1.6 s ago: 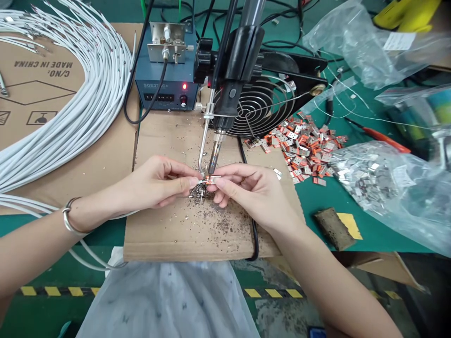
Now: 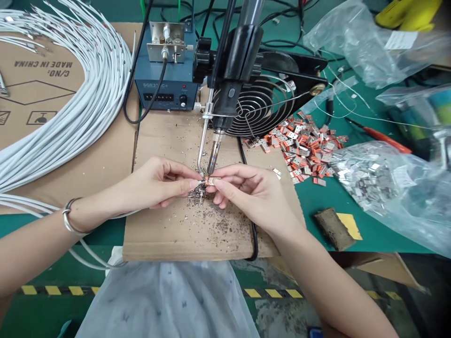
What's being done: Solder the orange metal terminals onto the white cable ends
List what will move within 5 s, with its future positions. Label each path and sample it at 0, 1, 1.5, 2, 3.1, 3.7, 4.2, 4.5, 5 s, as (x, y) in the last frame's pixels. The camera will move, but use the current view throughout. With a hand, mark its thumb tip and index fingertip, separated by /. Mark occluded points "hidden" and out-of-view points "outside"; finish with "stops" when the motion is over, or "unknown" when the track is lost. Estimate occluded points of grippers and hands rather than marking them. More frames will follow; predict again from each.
left hand: (200, 184)/(202, 188) (199, 184)/(197, 193) stops

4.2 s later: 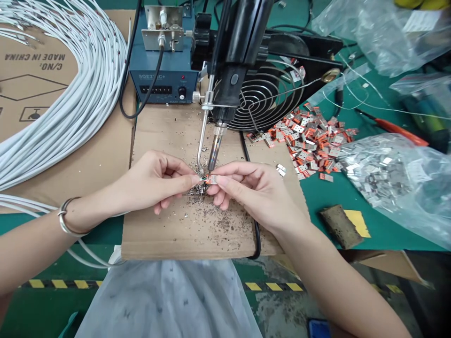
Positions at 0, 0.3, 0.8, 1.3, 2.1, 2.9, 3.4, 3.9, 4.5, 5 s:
white cable: (201, 181) (200, 180) (201, 181) (200, 178) (200, 181) (199, 182) (199, 183) (199, 183) (141, 231) (141, 231)
orange metal terminal: (212, 180) (212, 181) (214, 181) (212, 180) (210, 183) (208, 182) (208, 184) (208, 185) (215, 215) (215, 215)
left hand: (200, 181)/(196, 192) (199, 180)/(195, 191) (200, 181)/(195, 192) (199, 181)/(194, 191) (199, 181)/(195, 191) (198, 183)/(197, 189) (199, 186)/(199, 191) (200, 186)/(198, 191) (169, 97)/(173, 110) (201, 80)/(186, 122)
right hand: (212, 179)/(208, 178) (212, 179)/(210, 178) (212, 180)/(209, 178) (210, 180)/(207, 178) (212, 181)/(209, 178) (209, 181)/(207, 179) (208, 181)/(208, 181) (204, 184)/(207, 182) (237, 212)/(227, 207) unknown

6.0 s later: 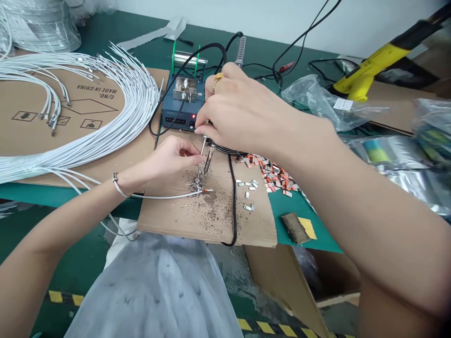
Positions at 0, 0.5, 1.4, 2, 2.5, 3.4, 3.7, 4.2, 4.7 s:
white cable: (166, 197) (166, 197) (166, 197) (166, 197) (166, 197) (166, 197) (166, 197) (166, 197) (160, 220)
orange metal terminal: (208, 191) (208, 191) (208, 191) (208, 191) (208, 191) (208, 191) (208, 191) (208, 191) (206, 240)
right hand: (202, 126)/(205, 132) (203, 128)/(204, 140) (202, 128)/(206, 139) (201, 127)/(206, 138) (202, 128)/(207, 139) (195, 126)/(207, 136) (200, 127)/(207, 137) (225, 189)/(226, 193) (213, 234)/(211, 236)

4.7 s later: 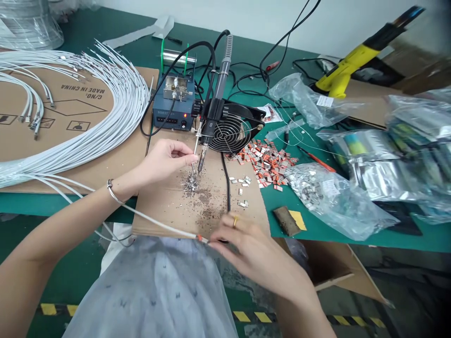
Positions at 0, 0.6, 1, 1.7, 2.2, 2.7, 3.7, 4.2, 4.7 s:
orange metal terminal: (203, 239) (203, 223) stops
brown cleaning sponge: (286, 221) (287, 218) (232, 195) (209, 187) (222, 195) (240, 200) (211, 188) (255, 204) (288, 215)
right hand: (210, 233)/(208, 235) (284, 216)/(292, 216) (230, 193)/(228, 190) (203, 183)/(201, 181) (219, 194)/(218, 191) (235, 197)/(235, 194) (208, 187)/(205, 184) (255, 202)/(256, 199) (285, 213)/(293, 211)

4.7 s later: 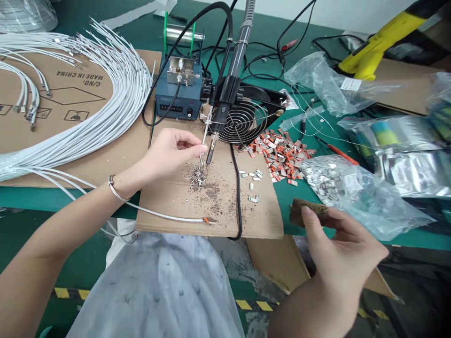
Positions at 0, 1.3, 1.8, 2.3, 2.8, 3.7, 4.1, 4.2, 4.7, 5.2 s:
white cable: (163, 216) (163, 216) (163, 216) (163, 216) (163, 216) (163, 216) (202, 210) (203, 200) (201, 172) (198, 171)
orange metal terminal: (210, 221) (210, 221) (210, 221) (210, 221) (210, 221) (210, 221) (215, 212) (215, 199) (210, 170) (209, 167)
left hand: (207, 150)/(204, 153) (207, 149)/(203, 152) (207, 149)/(204, 152) (207, 151)/(204, 152) (206, 150)/(202, 155) (199, 158)/(184, 164) (203, 211)/(197, 211) (203, 199)/(197, 203) (197, 172)/(197, 177) (195, 172)/(189, 180)
right hand: (301, 209)/(309, 207) (317, 189)/(331, 174) (210, 112)/(209, 105) (209, 108)/(209, 117) (196, 105)/(205, 106) (290, 202)/(287, 194) (219, 212)/(213, 211) (217, 200)/(213, 199) (209, 174)/(210, 172) (207, 173)/(209, 170)

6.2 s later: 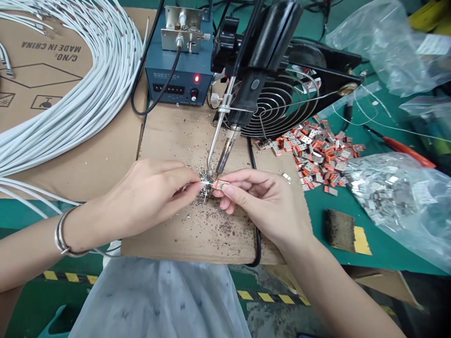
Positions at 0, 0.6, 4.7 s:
white cable: (204, 183) (205, 182) (96, 237)
orange metal terminal: (220, 185) (222, 185) (201, 272)
left hand: (198, 185)/(194, 189) (198, 184)/(194, 188) outside/(21, 59)

